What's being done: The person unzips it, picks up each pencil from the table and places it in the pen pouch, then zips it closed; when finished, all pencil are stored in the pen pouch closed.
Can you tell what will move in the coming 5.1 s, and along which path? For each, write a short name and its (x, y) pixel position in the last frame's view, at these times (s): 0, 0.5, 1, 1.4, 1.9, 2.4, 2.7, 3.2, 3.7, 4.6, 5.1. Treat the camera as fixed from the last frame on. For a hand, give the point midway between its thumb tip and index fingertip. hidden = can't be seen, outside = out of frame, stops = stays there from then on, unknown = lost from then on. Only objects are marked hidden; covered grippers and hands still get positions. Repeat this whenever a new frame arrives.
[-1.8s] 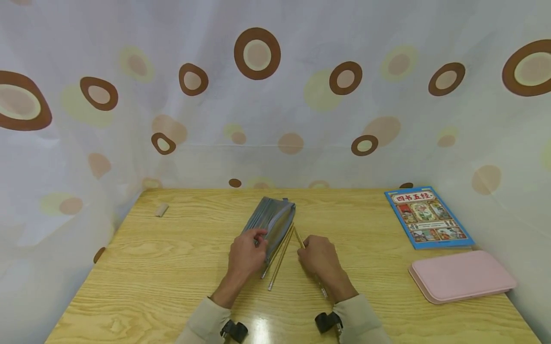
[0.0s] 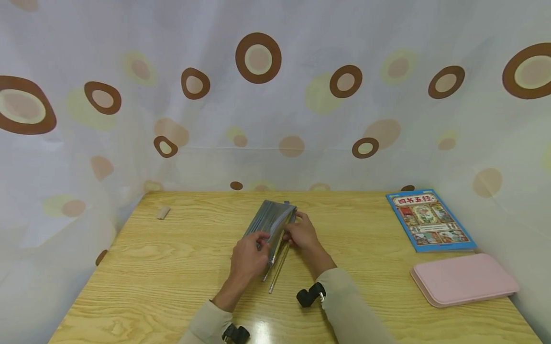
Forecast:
yellow pencil: (280, 265) (280, 265) (280, 265) (280, 265) (280, 265) (282, 264) (293, 266) (301, 266) (303, 253) (298, 246) (288, 240)
right hand: (296, 216) (294, 215) (290, 220) (297, 224) (297, 236) (297, 240) (299, 242) (304, 250) (309, 256) (304, 228) (297, 223)

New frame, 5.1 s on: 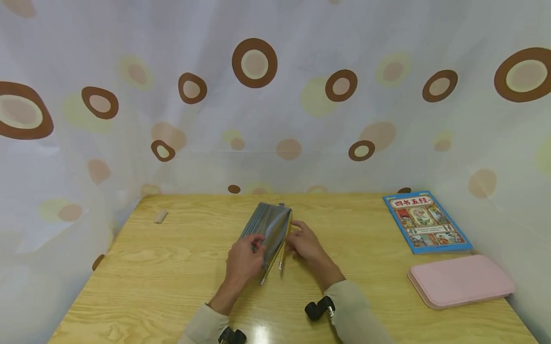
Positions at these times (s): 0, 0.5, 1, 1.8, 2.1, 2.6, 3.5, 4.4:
yellow pencil: (275, 259) (275, 259) (275, 259) (275, 259) (274, 260) (292, 259) (300, 248) (283, 242)
right hand: (294, 226) (288, 220) (284, 224) (288, 234) (285, 238) (296, 244) (304, 235) (289, 227)

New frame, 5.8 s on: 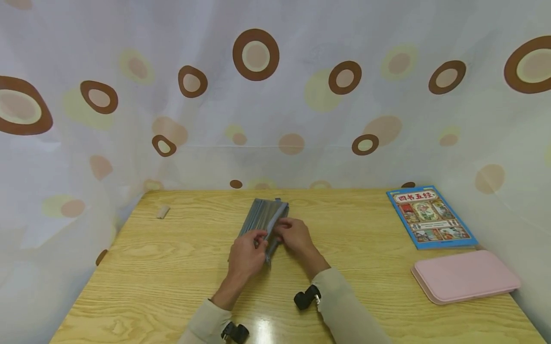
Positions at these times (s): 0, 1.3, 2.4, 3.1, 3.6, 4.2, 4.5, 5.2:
gray mesh zippered pen pouch: (264, 224) (281, 230) (287, 227) (287, 232) (288, 231) (282, 228) (294, 221) (305, 227)
left hand: (274, 235) (275, 239) (256, 226) (253, 223) (257, 224) (257, 225) (260, 227) (263, 228)
right hand: (284, 222) (319, 218) (332, 224) (332, 225) (331, 219) (289, 232) (274, 235) (266, 234)

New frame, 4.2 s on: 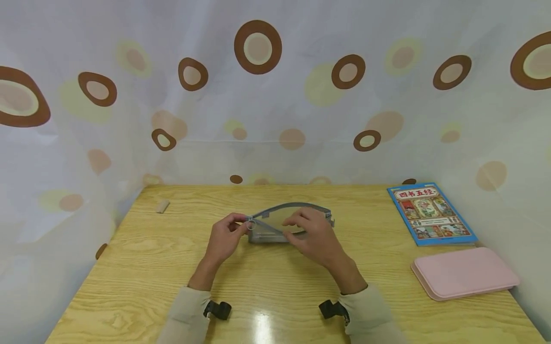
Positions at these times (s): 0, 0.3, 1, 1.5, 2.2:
gray mesh zippered pen pouch: (282, 224) (294, 217) (306, 222) (308, 223) (312, 222)
right hand: (290, 228) (274, 230) (266, 230) (267, 223) (277, 215)

